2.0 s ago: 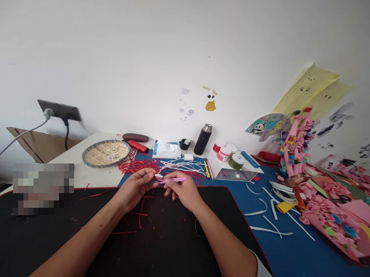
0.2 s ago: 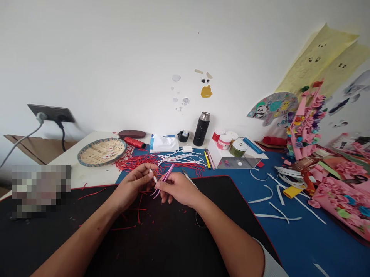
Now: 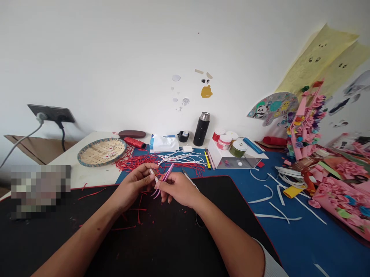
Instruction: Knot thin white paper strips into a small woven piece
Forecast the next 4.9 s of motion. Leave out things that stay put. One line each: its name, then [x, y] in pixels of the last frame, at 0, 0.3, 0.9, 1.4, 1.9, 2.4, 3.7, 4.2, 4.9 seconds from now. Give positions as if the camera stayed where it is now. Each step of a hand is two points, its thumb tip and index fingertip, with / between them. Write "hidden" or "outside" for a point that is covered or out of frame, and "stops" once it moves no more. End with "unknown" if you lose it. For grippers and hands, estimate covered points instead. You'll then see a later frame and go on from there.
left hand: [157, 174]/[159, 166] [158, 174]/[159, 173] [156, 173]/[155, 181] [151, 168]/[151, 177] [155, 172]/[154, 173] [154, 171]/[155, 175] [156, 174]/[154, 179] stops
right hand: [156, 184]/[158, 189] [155, 184]/[157, 189] [158, 184]/[158, 188] [157, 179]/[158, 182] [159, 177]/[159, 175] [158, 180]/[156, 178] [155, 182]/[152, 180] stops

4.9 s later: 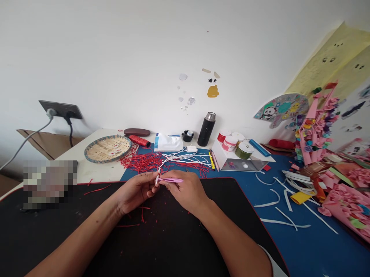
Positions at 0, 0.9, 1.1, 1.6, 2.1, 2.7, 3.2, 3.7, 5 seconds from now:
pink tweezers: [171, 180] [171, 180] [173, 175] [175, 171] [174, 173] [169, 173] [164, 173] [162, 180] [170, 197]
right hand: [161, 181]/[156, 180] [161, 181]/[157, 181] [161, 179]/[161, 185] [163, 173]/[167, 181] [164, 174]/[170, 183] [162, 173]/[167, 186] [165, 175]/[165, 168] [160, 182]/[159, 185] [159, 183]/[163, 191]

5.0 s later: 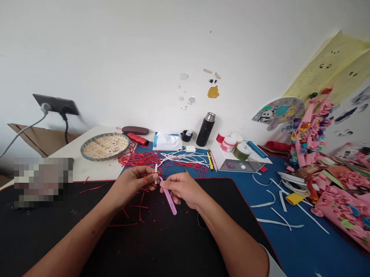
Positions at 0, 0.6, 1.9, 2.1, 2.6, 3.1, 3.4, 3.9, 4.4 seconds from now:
pink tweezers: [168, 197] [164, 194] [144, 197] [144, 198] [146, 197] [151, 184] [156, 177] [160, 177] [164, 176]
small white and red knotted piece: [156, 174] [152, 172] [150, 167] [150, 166] [148, 164] [145, 163] [147, 164] [149, 166] [155, 171]
left hand: [162, 178]/[158, 179] [157, 171]/[155, 175] [157, 165]/[152, 170] [157, 165]/[152, 170] [154, 164]/[150, 169] [153, 164]/[148, 168] [153, 165]/[149, 170] [155, 166]/[150, 170] [161, 173]/[157, 173]
right hand: [158, 182]/[161, 191] [160, 179]/[158, 188] [146, 212]/[144, 212] [140, 220]/[141, 213] [143, 216]/[145, 208] [158, 195]/[154, 193] [164, 182]/[161, 180] [157, 181]/[156, 175] [158, 179]/[157, 177]

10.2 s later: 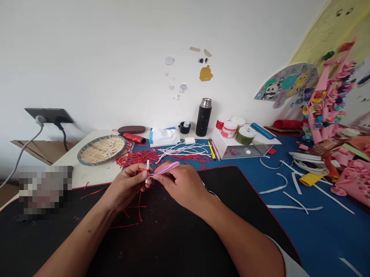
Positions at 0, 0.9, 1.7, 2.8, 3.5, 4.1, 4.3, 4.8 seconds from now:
pink tweezers: [165, 169] [167, 165] [165, 168] [160, 175] [168, 171] [162, 177] [161, 174] [161, 170]
small white and red knotted piece: [147, 172] [148, 174] [150, 180] [143, 167] [147, 167] [149, 168] [151, 171] [153, 173]
left hand: [149, 173]/[149, 174] [150, 176]/[150, 175] [152, 184]/[153, 184] [146, 166]/[146, 172] [151, 167]/[151, 172] [152, 167]/[152, 174] [156, 171]/[154, 176] [157, 173]/[155, 176]
right hand: [154, 176]/[154, 178] [154, 172]/[158, 179] [151, 175]/[164, 182] [166, 172]/[168, 175] [171, 169]/[167, 167] [161, 164]/[164, 169] [162, 162]/[165, 166] [165, 161]/[166, 164]

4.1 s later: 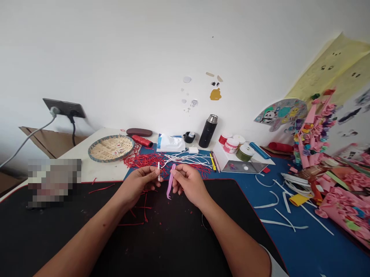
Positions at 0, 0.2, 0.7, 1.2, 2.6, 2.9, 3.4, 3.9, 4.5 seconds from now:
pink tweezers: [171, 181] [171, 178] [170, 174] [171, 173] [175, 171] stops
small white and red knotted piece: [159, 172] [161, 174] [163, 176] [164, 177] [156, 169] [157, 171] [159, 173] [160, 175] [163, 183]
left hand: [163, 170]/[160, 177] [167, 174]/[162, 179] [167, 177]/[163, 179] [168, 176]/[166, 179] [158, 169]/[155, 175] [159, 171]/[155, 177] [161, 173]/[156, 177] [163, 175]/[158, 178] [166, 184]/[162, 185]
right hand: [171, 169]/[172, 174] [174, 167]/[173, 171] [176, 167]/[174, 169] [166, 175]/[167, 176] [170, 174]/[168, 173] [171, 175]/[167, 172] [169, 176]/[165, 174] [169, 175]/[169, 180] [171, 171]/[174, 179]

